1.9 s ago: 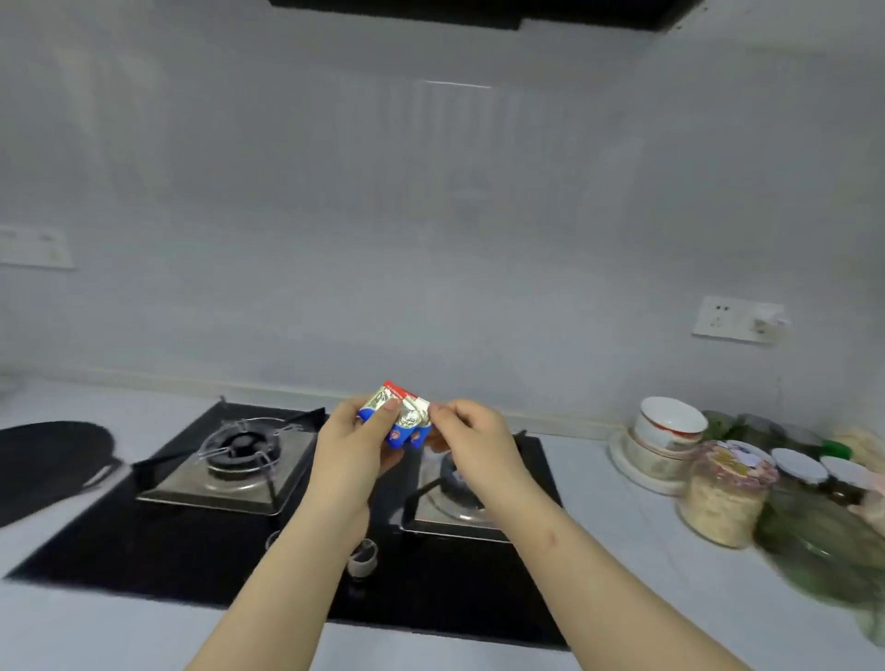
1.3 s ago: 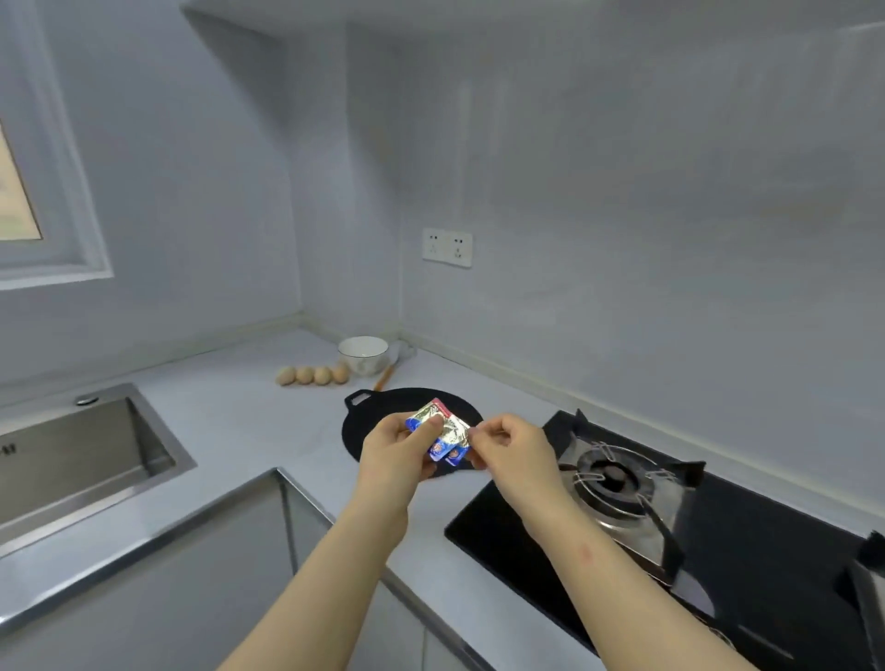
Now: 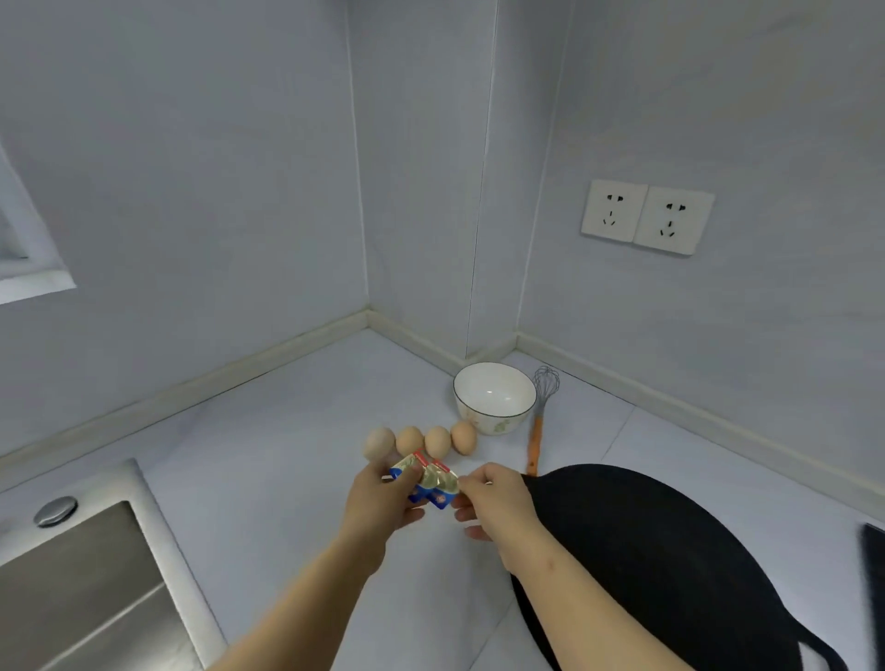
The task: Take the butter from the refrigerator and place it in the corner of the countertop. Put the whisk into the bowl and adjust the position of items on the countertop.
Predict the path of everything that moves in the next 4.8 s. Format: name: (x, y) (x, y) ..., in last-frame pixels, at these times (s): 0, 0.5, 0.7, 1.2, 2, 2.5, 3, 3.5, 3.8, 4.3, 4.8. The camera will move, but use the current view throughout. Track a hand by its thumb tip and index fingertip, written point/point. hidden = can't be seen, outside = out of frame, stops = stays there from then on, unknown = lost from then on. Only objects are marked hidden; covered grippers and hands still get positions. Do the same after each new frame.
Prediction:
small gold and blue butter pack: (412, 472) (393, 492) (392, 491) (396, 485) (391, 495) (388, 495) hidden hidden hidden (395, 493) (395, 493)
wire whisk with orange handle: (539, 418) (539, 418) (539, 418) (539, 418) (539, 418) (539, 418) (539, 418) (539, 418) (539, 417) (563, 376) (537, 341)
left hand: (414, 462)/(410, 462) (381, 496)/(381, 496) (381, 492)/(380, 495) (394, 478)/(383, 495) (383, 492)/(371, 499) (365, 476)/(349, 477) (477, 394)/(479, 390) (528, 411)/(491, 361) (526, 416)/(494, 363) (519, 357)/(484, 342) (476, 300)/(469, 297)
right hand: (461, 475)/(459, 485) (465, 488)/(457, 493) (462, 495)/(454, 500) (465, 490)/(460, 495) (452, 500)/(446, 508) (453, 493)/(445, 497) (558, 452)/(549, 449) (553, 424)/(548, 431) (530, 427)/(536, 429) (558, 391)/(552, 401) (595, 339)/(580, 351)

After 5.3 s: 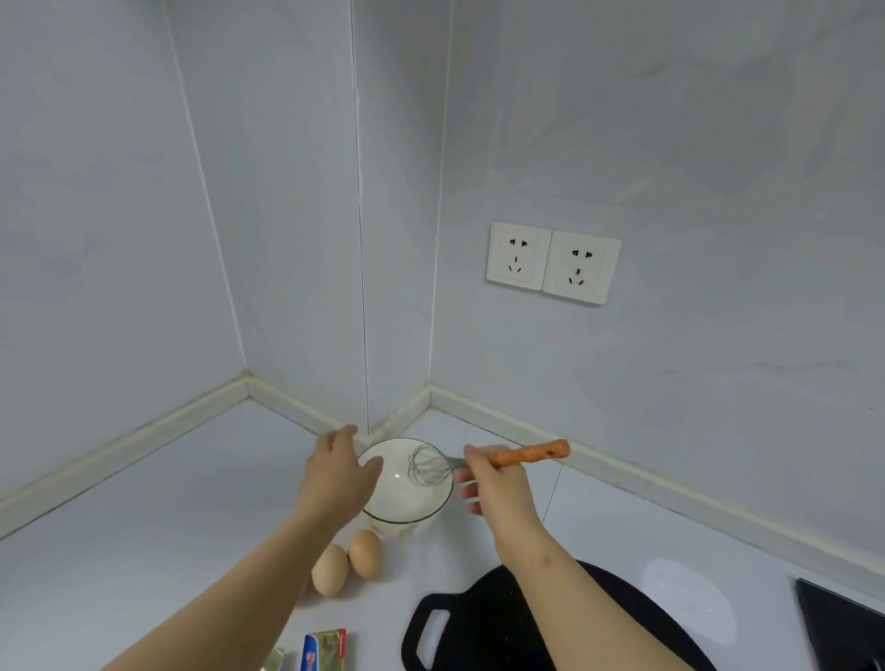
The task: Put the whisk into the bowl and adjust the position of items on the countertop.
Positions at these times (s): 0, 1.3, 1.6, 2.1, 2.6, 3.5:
wire whisk with orange handle: (487, 459) (389, 482) stops
white bowl with dark rim: (404, 486) (368, 487) (341, 489) (332, 488) stops
left hand: (374, 453)/(349, 423) (303, 491)/(321, 469) (278, 498)/(292, 475) (275, 490)/(265, 454) (291, 554)/(292, 514) outside
right hand: (467, 446)/(459, 459) (400, 502)/(403, 493) (374, 498)/(379, 486) (366, 495)/(367, 495) (385, 558)/(383, 563) outside

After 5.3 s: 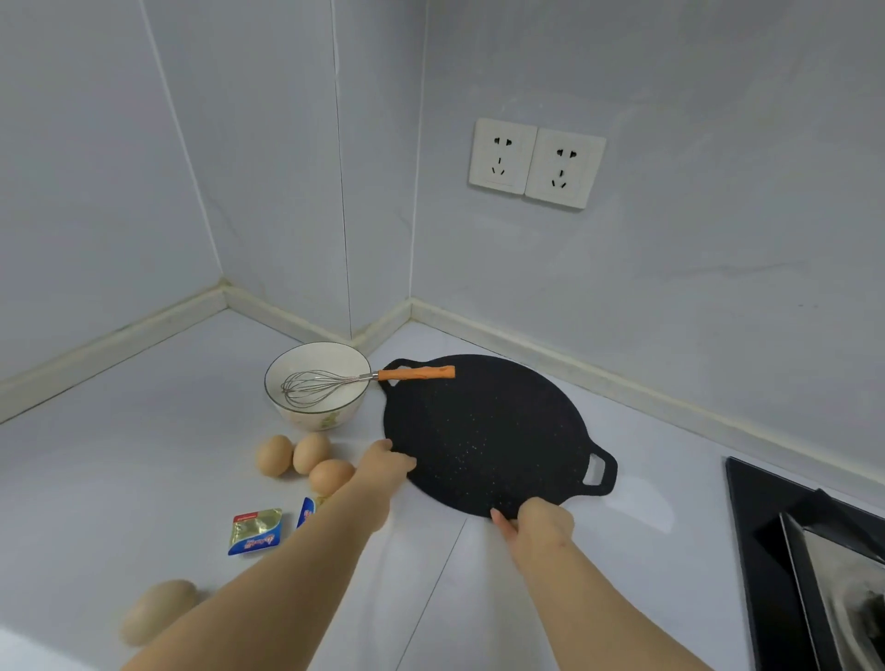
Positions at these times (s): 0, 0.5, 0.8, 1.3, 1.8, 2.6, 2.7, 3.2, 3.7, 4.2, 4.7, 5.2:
white bowl with dark rim: (318, 385) (318, 385) (318, 385) (318, 385) (318, 385) (318, 385) (318, 385) (318, 385) (318, 385) (316, 382) (324, 369) (502, 358)
round black griddle pan: (488, 433) (463, 417) stops
pale beige egg: (159, 613) (159, 613) (159, 613) (159, 613) outside (223, 470) (226, 470) (237, 473) (240, 473) (231, 483) stops
left hand: (407, 463)/(387, 443) (392, 450)/(389, 437) (346, 442)/(357, 444) (226, 592)/(232, 567) outside/(276, 635) (239, 473)/(210, 455) (237, 468)/(212, 455) (245, 461)/(222, 456) (254, 464)/(227, 454) (265, 393)/(262, 393) (270, 380)/(283, 378) (452, 358)/(460, 361)
right hand: (520, 485)/(513, 522) (506, 492)/(492, 489) (465, 467)/(455, 492) (301, 559)/(292, 574) (304, 594)/(294, 611) (350, 467)/(342, 478) (354, 455)/(344, 468) (354, 455)/(346, 465) (361, 452)/(352, 459) (350, 385)/(354, 392) (353, 392)/(359, 367) (529, 381)/(529, 359)

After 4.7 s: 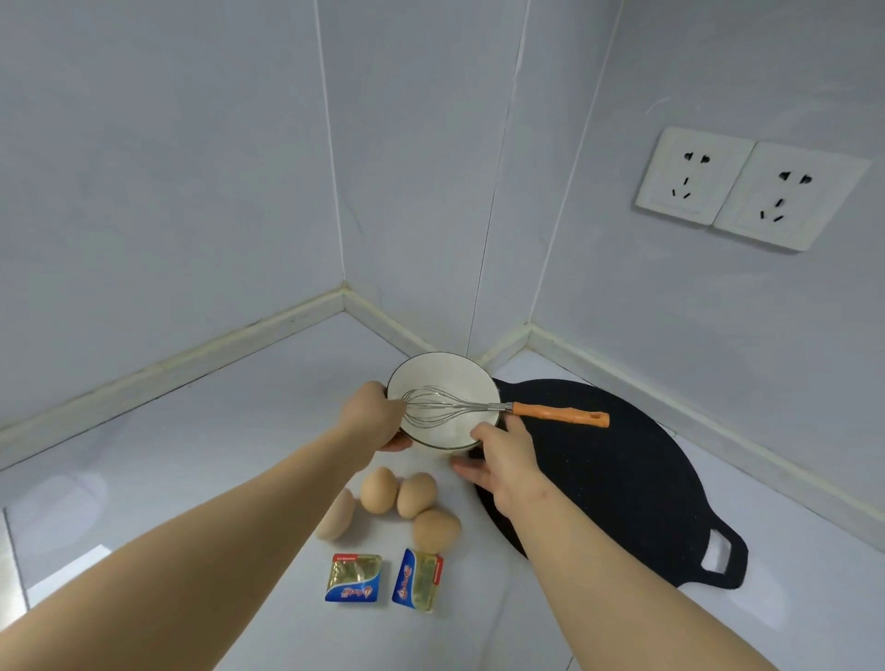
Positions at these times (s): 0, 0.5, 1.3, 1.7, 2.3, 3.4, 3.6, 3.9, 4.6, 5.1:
white bowl with dark rim: (442, 403) (660, 434) outside outside stops
pale beige egg: (336, 515) (336, 515) (336, 515) (336, 515) (336, 515) (338, 500) (334, 499) (334, 497) (318, 476) (529, 474)
light brown egg: (379, 490) (379, 490) (379, 490) (379, 490) (379, 490) (378, 488) (376, 489) (375, 488) (384, 463) (617, 508)
left hand: (388, 408)/(400, 406) (601, 423)/(611, 429) (817, 539)/(844, 547) (852, 539)/(798, 513) (561, 551)/(564, 539) (353, 509)/(336, 474) (352, 505)/(334, 476) (355, 499)/(335, 473) (339, 468)/(322, 459) (548, 468)/(527, 451)
right hand: (471, 435)/(477, 403) (713, 480)/(710, 445) outside outside (632, 597)/(627, 592) (372, 503)/(367, 452) (372, 500)/(366, 454) (370, 498)/(367, 453) (378, 466)/(380, 426) (609, 535)/(620, 480)

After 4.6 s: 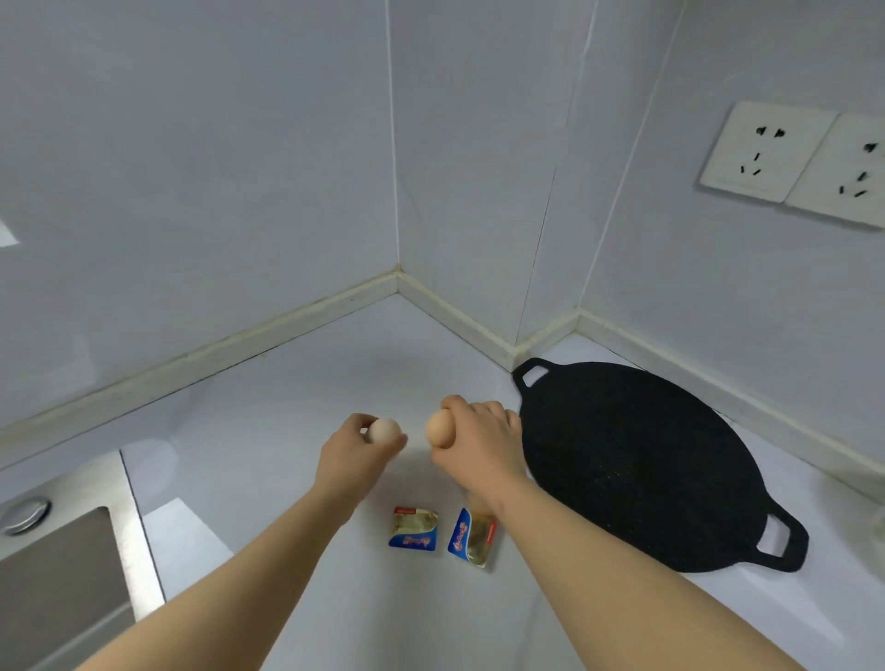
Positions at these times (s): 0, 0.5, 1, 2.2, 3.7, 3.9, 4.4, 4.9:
pale beige egg: (383, 434) (590, 441) outside outside hidden outside stops
light brown egg: (441, 429) (686, 486) outside outside outside stops
left hand: (402, 429)/(386, 420) (606, 435)/(584, 419) outside outside outside/(876, 580) (742, 552)/(736, 520) (452, 436)/(468, 414) (455, 473)/(491, 438)
right hand: (438, 430)/(439, 394) (666, 502)/(679, 451) outside outside outside (790, 599)/(781, 545) (503, 489)/(513, 460) (475, 483)/(484, 461)

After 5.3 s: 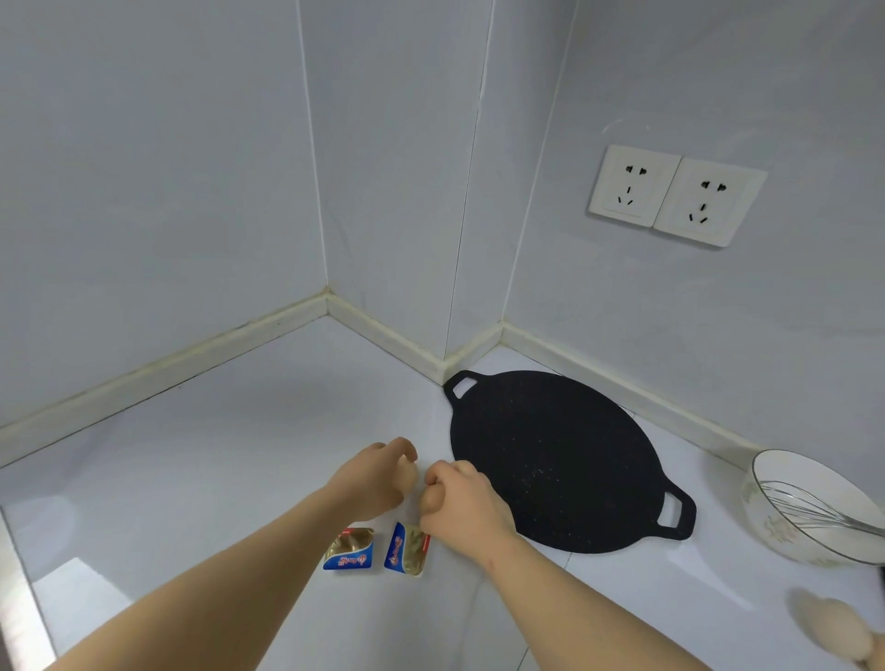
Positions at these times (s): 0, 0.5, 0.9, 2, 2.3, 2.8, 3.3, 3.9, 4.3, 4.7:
light brown egg: (404, 476) (410, 487) (410, 489) (672, 547) (721, 554) (737, 562) (732, 560) stops
brown egg: (433, 498) (447, 499) (451, 506) (751, 566) (783, 574) (788, 582) (779, 582) stops
left hand: (402, 488)/(415, 448) (412, 511)/(420, 457) (416, 507)/(417, 459) (698, 576)/(688, 529) (752, 585)/(738, 530) (768, 593)/(756, 537) (763, 588)/(750, 533) (758, 577)/(751, 531) (755, 580)/(746, 527) (753, 579)/(744, 526)
right hand: (426, 504)/(425, 475) (435, 510)/(448, 480) (440, 525)/(450, 475) (746, 571)/(759, 532) (783, 571)/(799, 536) (785, 578)/(798, 551) (774, 581)/(785, 550) (764, 583)/(776, 561) (768, 582)/(781, 577) (788, 586)/(777, 554)

